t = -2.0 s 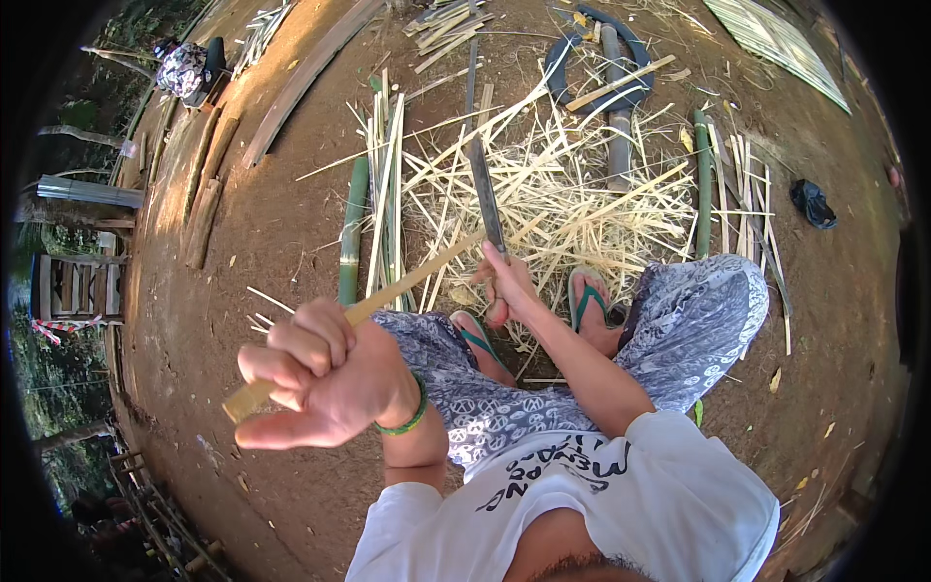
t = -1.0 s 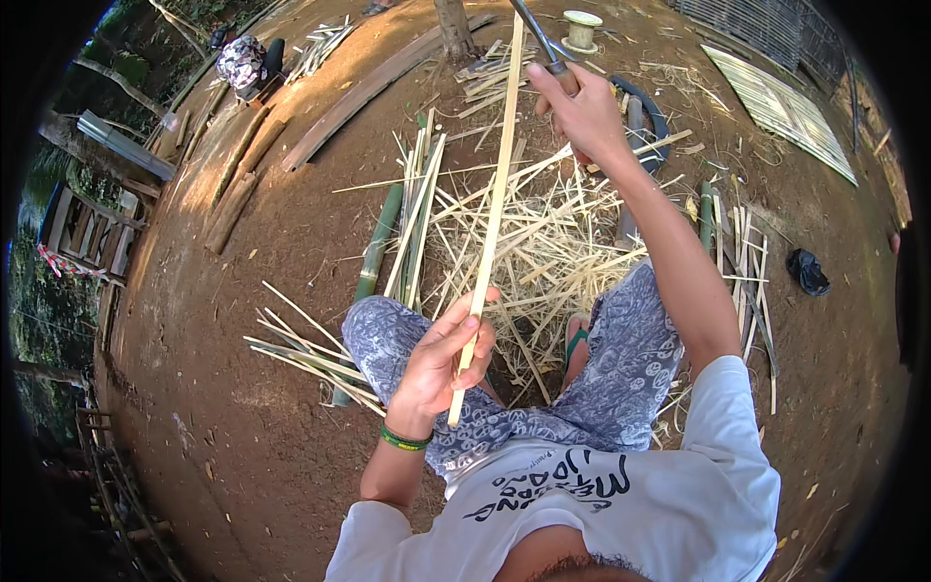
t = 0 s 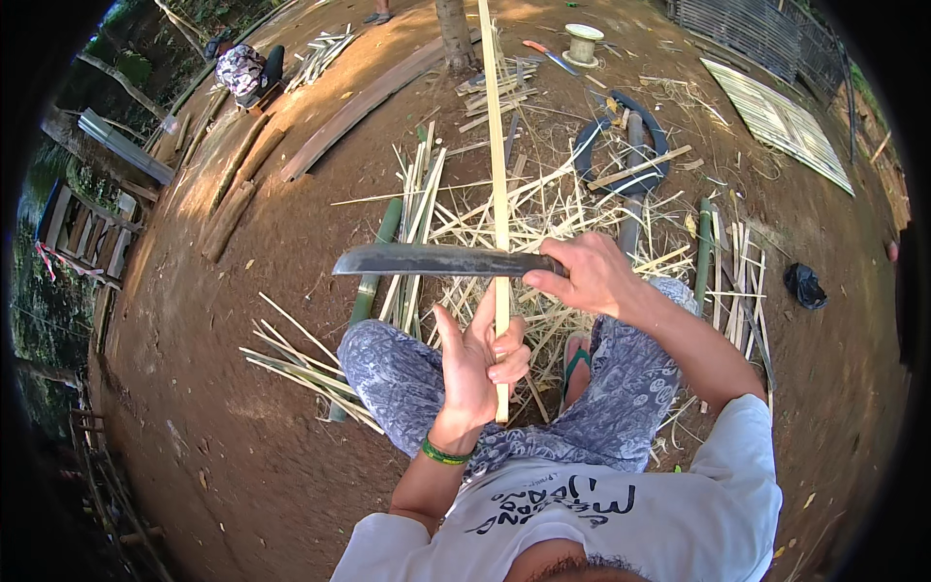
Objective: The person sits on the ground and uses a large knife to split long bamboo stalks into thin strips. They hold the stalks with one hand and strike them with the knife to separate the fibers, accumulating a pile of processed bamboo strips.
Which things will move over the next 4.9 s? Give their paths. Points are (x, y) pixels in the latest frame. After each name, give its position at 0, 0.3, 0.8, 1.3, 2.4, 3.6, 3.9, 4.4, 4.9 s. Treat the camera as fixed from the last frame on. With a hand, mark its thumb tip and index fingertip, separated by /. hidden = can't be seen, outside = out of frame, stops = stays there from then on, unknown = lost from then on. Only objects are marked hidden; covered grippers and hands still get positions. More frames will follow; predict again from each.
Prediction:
large knife with reddish handle: (465, 262) (461, 270) (491, 183) (473, 291) (492, 166) (475, 263) (522, 153) (513, 183) (606, 109)
long flat bamboo strip: (500, 204) (481, 209) (503, 231) (487, 230) (505, 275) (495, 266) (505, 298) (492, 298) (454, 328)
left hand: (432, 299)/(508, 271) (418, 304)/(492, 270) (430, 336)/(510, 304) (486, 367)/(491, 330) (467, 458)/(478, 428) (491, 305)/(496, 271) (499, 343)/(501, 305) (484, 338)/(485, 305) (455, 367)/(457, 337)
right hand: (522, 292)/(554, 274) (518, 290)/(552, 267) (532, 260)/(558, 251) (524, 293)/(554, 266) (516, 199)/(529, 196) (526, 277)/(560, 242) (567, 181)/(596, 180) (555, 208)/(583, 194) (605, 135)/(629, 145)

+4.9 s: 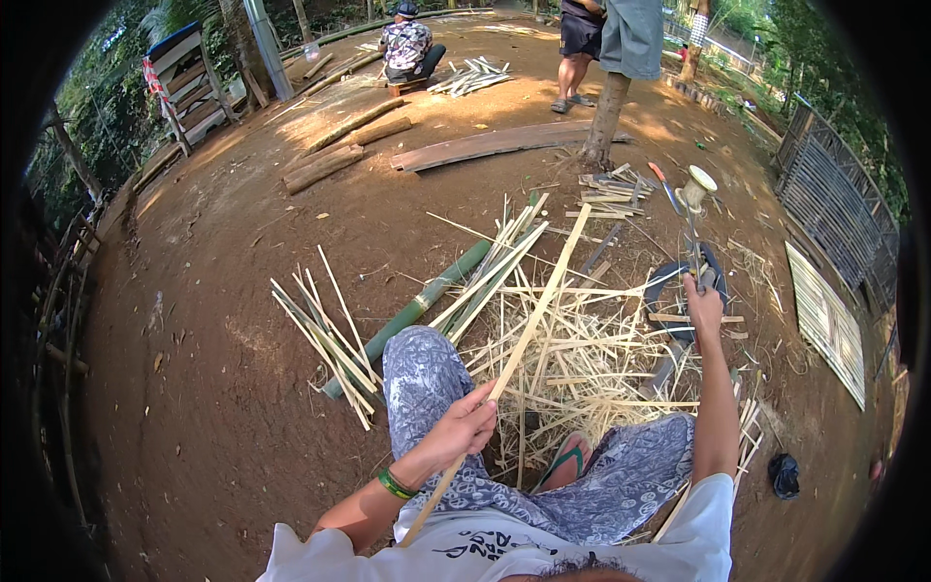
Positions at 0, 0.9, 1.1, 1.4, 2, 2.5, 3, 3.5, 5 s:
large knife with reddish handle: (695, 255) (678, 252) (677, 248) (665, 254) (643, 253) (582, 282) (559, 308) (686, 231) (643, 267)
long flat bamboo strip: (508, 372) (570, 399) (552, 382) (547, 371) (549, 361) (551, 345) (548, 349) (555, 344) (558, 356)
left hand: (494, 404)/(503, 382) (551, 418)/(563, 407) (538, 405)/(551, 396) (549, 377)/(552, 376) (550, 364)/(560, 362) (548, 353)/(557, 329) (545, 362)/(553, 335) (536, 375)/(547, 356) (537, 381)/(538, 372)
right hand: (687, 276)/(699, 292) (654, 283)/(659, 288) (657, 276)/(659, 288) (649, 287)/(654, 299) (637, 278)/(638, 302) (601, 312)/(629, 311) (588, 332)/(619, 323) (681, 265)/(665, 299) (625, 303)/(630, 306)

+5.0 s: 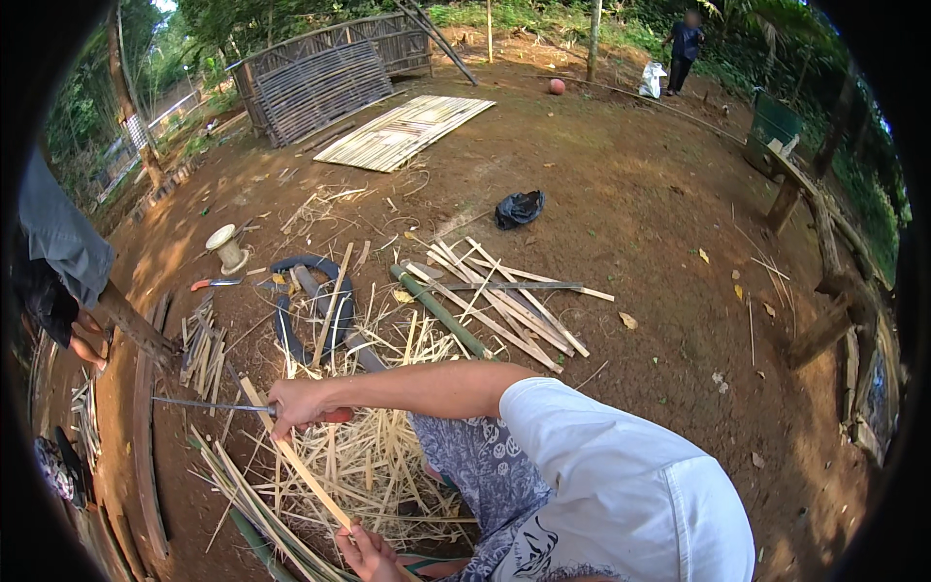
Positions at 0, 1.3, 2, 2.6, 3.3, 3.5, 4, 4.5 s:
large knife with reddish handle: (244, 407) (269, 410) (249, 486) (265, 514) (223, 422) (303, 529) (237, 399) (245, 469)
long flat bamboo strip: (332, 506) (365, 525) (317, 535) (306, 534) (342, 562) (327, 549) (329, 564) (323, 552)
left hand: (356, 531)/(347, 527) (363, 523)/(364, 521) (300, 526)/(288, 505) (293, 533)/(279, 512) (345, 568)/(322, 546) (333, 556)/(310, 537) (331, 569)/(315, 550) (326, 556)/(313, 533)
right hand: (277, 439)/(283, 430) (298, 432)/(303, 429) (283, 486)/(297, 458) (291, 501)/(300, 462) (255, 428)/(285, 406) (312, 506)/(309, 466) (266, 398)/(298, 387) (273, 471)/(288, 434)

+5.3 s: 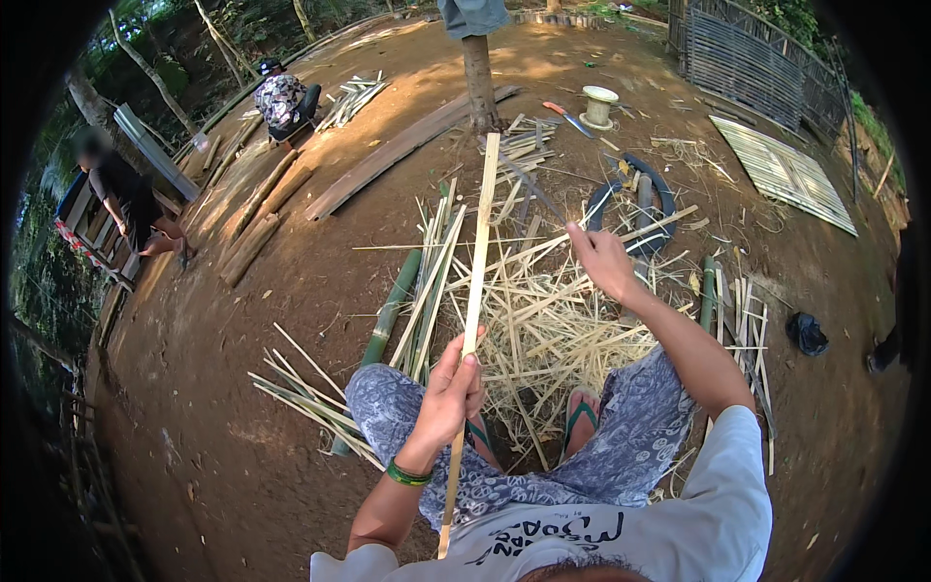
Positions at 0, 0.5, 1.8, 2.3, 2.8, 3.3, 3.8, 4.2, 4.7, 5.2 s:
large knife with reddish handle: (548, 201) (488, 301) (537, 196) (564, 173) (473, 318) (463, 336) (464, 327) (471, 293) (471, 297) (493, 249)
long flat bamboo strip: (470, 342) (493, 329) (494, 373) (471, 336) (488, 325) (475, 329) (478, 321) (477, 325) (484, 320) (493, 325)
left hand: (471, 356)/(482, 332) (500, 337)/(508, 315) (498, 385)/(510, 366) (471, 343)/(491, 340) (492, 320)/(505, 317) (460, 323)/(483, 297) (451, 317)/(486, 325) (449, 320)/(493, 311) (478, 320)/(496, 303) (498, 335)/(495, 299)
right hand: (564, 229)/(582, 258) (521, 318)/(555, 292) (558, 219)/(583, 246) (583, 215)/(586, 238) (509, 334)/(543, 307) (500, 349)/(537, 319) (504, 342)/(539, 312) (512, 304)/(547, 284) (512, 314)/(551, 291) (534, 265)/(567, 257)

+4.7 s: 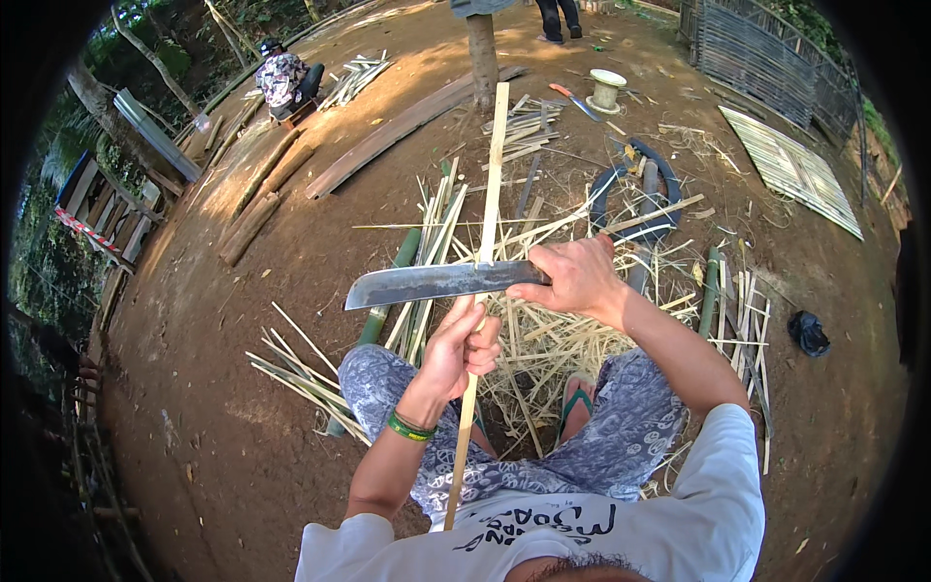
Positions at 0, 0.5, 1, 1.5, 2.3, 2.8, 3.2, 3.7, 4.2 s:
large knife with reddish handle: (468, 278) (493, 230) (537, 154) (503, 195) (519, 180) (480, 281) (547, 161) (487, 230) (474, 291)
long flat bamboo strip: (480, 303) (490, 308) (476, 292) (467, 270) (485, 306) (483, 308) (479, 341) (472, 329) (477, 326)
left hand: (474, 302)/(494, 285) (494, 318)/(493, 281) (482, 305)/(474, 265) (474, 249)/(473, 215) (499, 304)/(513, 280) (491, 313)/(505, 299) (486, 353)/(502, 336) (463, 329)/(486, 329) (469, 324)/(486, 336)
right hand: (510, 297)/(551, 275) (534, 247)/(569, 240) (572, 182)/(602, 194) (540, 230)/(564, 237) (547, 209)/(580, 218) (522, 264)/(560, 258) (573, 192)/(597, 216) (529, 260)/(556, 260) (507, 307)/(548, 281)

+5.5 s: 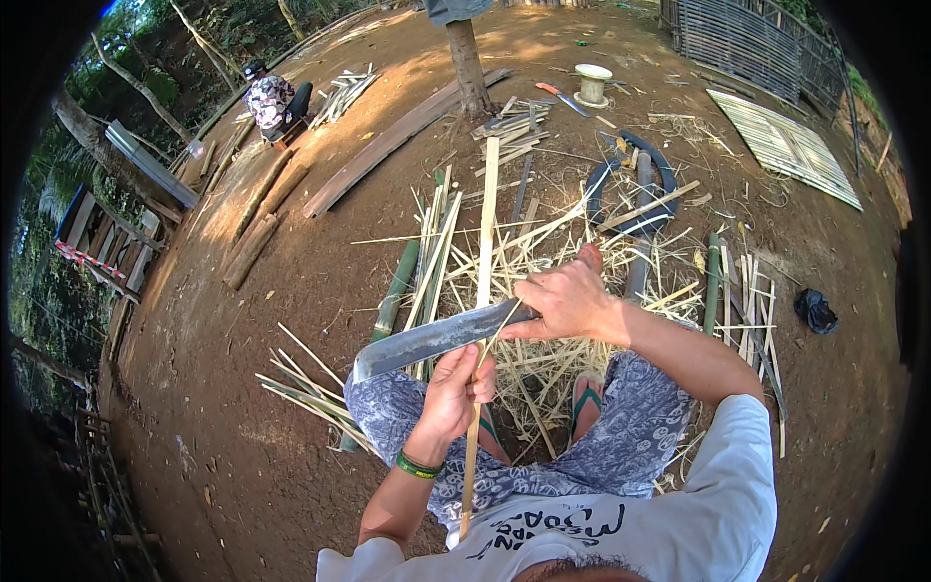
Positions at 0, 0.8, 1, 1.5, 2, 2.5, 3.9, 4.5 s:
large knife with reddish handle: (468, 326) (592, 126) (525, 190) (498, 215) (562, 148) (469, 323) (627, 100) (612, 106)
long flat bamboo strip: (480, 338) (479, 377) (468, 363) (489, 358) (469, 363) (482, 349) (480, 402) (272, 257)
left hand: (471, 348)/(483, 324) (468, 395)/(474, 362) (461, 361)/(466, 335) (488, 360)/(491, 331) (465, 375)/(474, 353) (478, 359)/(492, 351) (470, 417)/(479, 399) (277, 276)/(266, 246)
right hand: (504, 328)/(538, 295) (608, 157)/(622, 190) (563, 221)/(584, 236) (536, 241)/(567, 250) (587, 186)/(592, 231) (513, 332)/(547, 300) (641, 133)/(643, 165) (625, 146)/(611, 186)

